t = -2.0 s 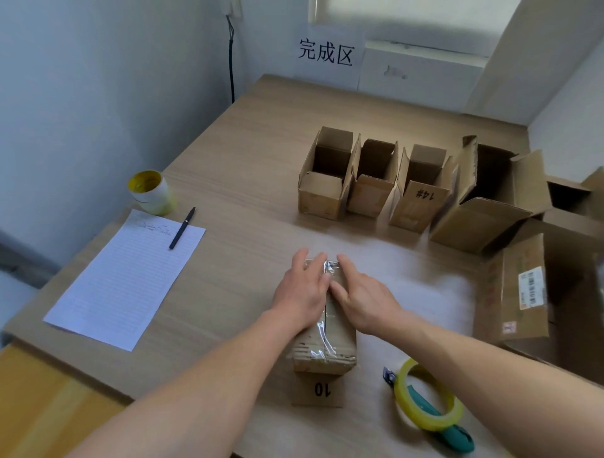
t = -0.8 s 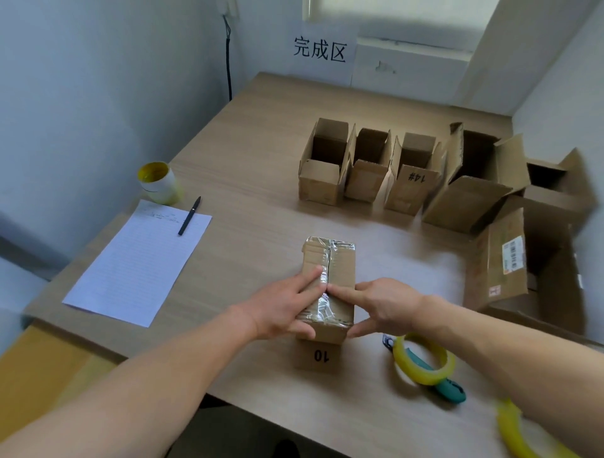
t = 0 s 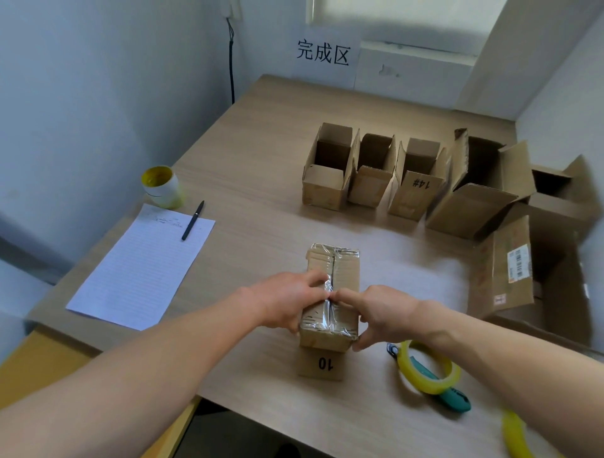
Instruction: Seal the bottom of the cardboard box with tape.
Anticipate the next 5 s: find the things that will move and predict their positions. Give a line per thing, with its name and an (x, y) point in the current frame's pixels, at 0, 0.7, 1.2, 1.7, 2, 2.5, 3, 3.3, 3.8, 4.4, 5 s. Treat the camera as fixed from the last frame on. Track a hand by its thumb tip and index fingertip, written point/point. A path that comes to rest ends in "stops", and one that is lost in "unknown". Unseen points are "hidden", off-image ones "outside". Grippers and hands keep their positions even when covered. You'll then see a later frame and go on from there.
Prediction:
small narrow cardboard box marked 10: (329, 304) (330, 305) (329, 305) (329, 306) (326, 299) (329, 292) (341, 249) (340, 243) (342, 282) (376, 255) (450, 256)
left hand: (300, 328)/(331, 289) (295, 327)/(325, 290) (300, 337)/(323, 295) (308, 303)/(330, 294) (328, 293)/(315, 259) (320, 287)/(314, 275) (335, 229)/(307, 196) (318, 214)/(327, 221) (350, 291)/(329, 278) (359, 263)/(365, 267) (444, 263)/(451, 263)
right hand: (352, 344)/(329, 294) (350, 341)/(326, 292) (350, 343)/(326, 294) (357, 339)/(332, 297) (351, 315)/(346, 292) (340, 291)/(347, 263) (358, 273)/(388, 203) (375, 262)/(369, 226) (354, 283)/(369, 285) (423, 266)/(418, 271) (509, 268)/(504, 257)

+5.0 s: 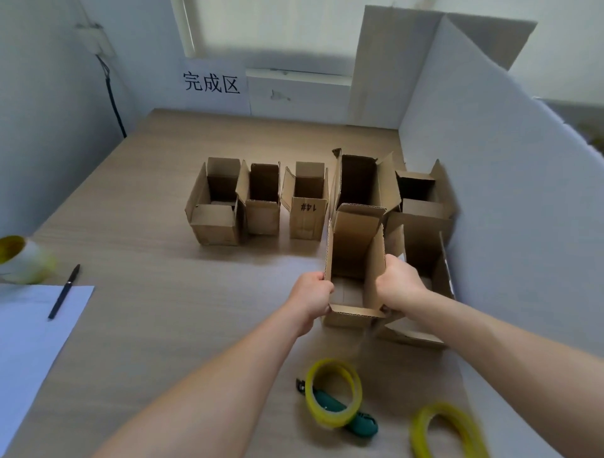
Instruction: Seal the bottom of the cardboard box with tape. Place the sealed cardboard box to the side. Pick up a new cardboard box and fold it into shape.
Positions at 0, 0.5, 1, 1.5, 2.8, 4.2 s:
small narrow cardboard box marked 10: (355, 269) (347, 281) stops
left hand: (328, 290)/(337, 287) (303, 267)/(294, 251) (54, 329)/(48, 301) unknown
right hand: (385, 281)/(382, 270) (349, 262)/(354, 249) (110, 320)/(134, 257) unknown

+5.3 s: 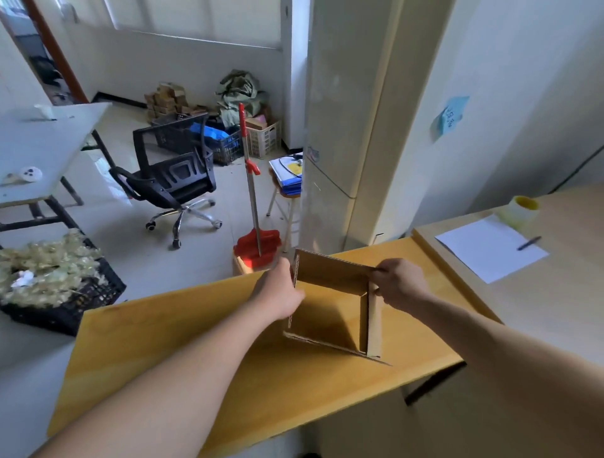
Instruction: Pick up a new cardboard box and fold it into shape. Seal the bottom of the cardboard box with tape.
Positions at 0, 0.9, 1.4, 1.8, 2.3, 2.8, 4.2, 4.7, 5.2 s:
SIBIONICS cardboard box with white label: (335, 304) (380, 307) (591, 319) outside outside outside outside stops
left hand: (299, 286)/(291, 272) (383, 278)/(354, 278) outside/(580, 279) outside outside outside outside outside outside
right hand: (375, 273)/(371, 280) (437, 275)/(436, 281) outside outside outside outside outside outside outside

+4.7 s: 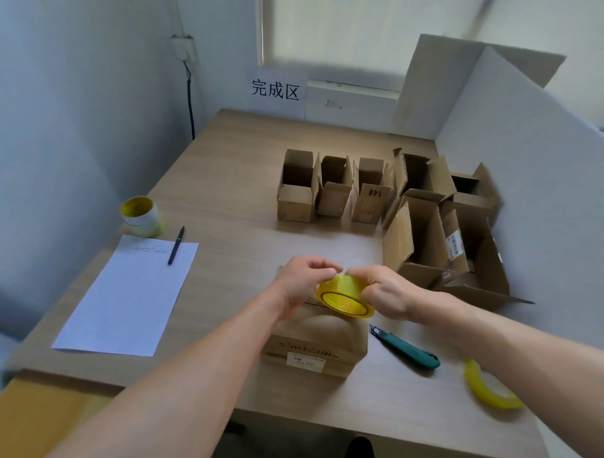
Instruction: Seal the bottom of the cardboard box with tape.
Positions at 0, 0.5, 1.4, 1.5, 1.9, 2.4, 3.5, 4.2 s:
SIBIONICS cardboard box with white label: (316, 329) (316, 329) (316, 329) (316, 329) (316, 329) (309, 324) (326, 313) (329, 315)
yellowish roll of clear tape: (345, 296) (334, 284) (327, 294) (323, 293) (301, 287) (296, 286) (397, 308) (394, 324)
left hand: (333, 274)/(341, 272) (305, 260)/(309, 267) (279, 275)/(285, 280) (273, 281)/(278, 285) (257, 289)/(263, 293) (264, 292)/(244, 285) (284, 284)/(290, 276) (294, 285)/(292, 272)
right hand: (368, 297)/(346, 295) (342, 295)/(350, 285) (335, 303)/(337, 286) (330, 301)/(331, 281) (311, 293)/(311, 269) (311, 289)/(306, 264) (373, 294)/(388, 292) (371, 309)/(368, 265)

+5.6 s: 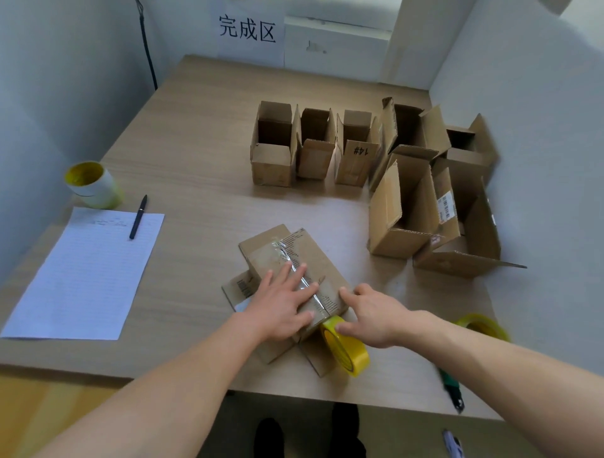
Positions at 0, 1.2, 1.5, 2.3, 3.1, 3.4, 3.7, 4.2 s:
yellowish roll of clear tape: (344, 346) (344, 349) (345, 350) (339, 353) (330, 344) (332, 359) stops
green utility knife: (450, 385) (453, 372) (442, 374) (415, 345) (335, 304) (327, 299) (336, 302) (341, 303)
left hand: (311, 312)/(317, 280) (349, 347)/(313, 310) (350, 347)/(315, 312) (337, 355)/(322, 333) (332, 333)/(311, 315) (325, 329)/(308, 320) (322, 327)/(319, 331) (321, 325)/(317, 327)
right hand: (333, 322)/(340, 290) (464, 398)/(442, 382) (448, 389)/(419, 360) (432, 366)/(427, 363) (347, 311)/(345, 297) (343, 305)/(340, 292) (354, 297)/(336, 293) (364, 287)/(337, 294)

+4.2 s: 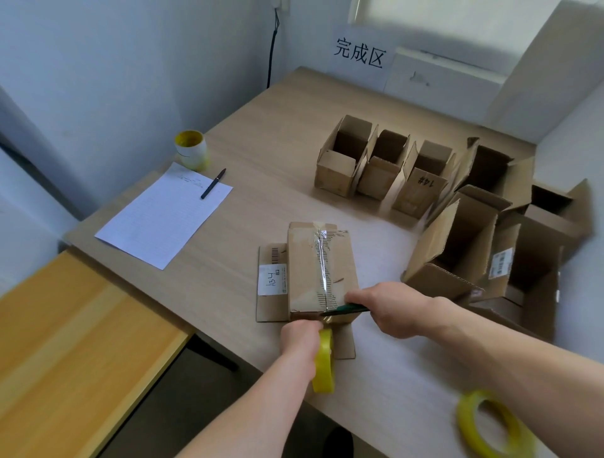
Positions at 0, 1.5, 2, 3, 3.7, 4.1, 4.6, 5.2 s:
SIBIONICS cardboard box with white label: (317, 274) (317, 274) (317, 274) (317, 274) (315, 277) (319, 272) (323, 261) (323, 261)
yellowish roll of clear tape: (323, 361) (304, 371) (338, 368) (381, 331) (400, 318) (393, 324) (379, 323) (375, 356)
green utility knife: (347, 309) (379, 324) (389, 328) hidden (410, 347) stops
left hand: (324, 324)/(320, 325) (314, 333)/(314, 337) (355, 340)/(358, 344) (371, 300)/(377, 297) (339, 301)/(337, 272) (330, 316)/(334, 279) (369, 310)/(365, 297) (311, 308)/(309, 319)
right hand: (377, 304)/(349, 300) (399, 331)/(387, 323) (394, 340)/(391, 313) (365, 309)/(368, 299) (394, 290)/(395, 294) (386, 302)/(387, 303) (372, 310)/(373, 314) (360, 340)/(355, 313)

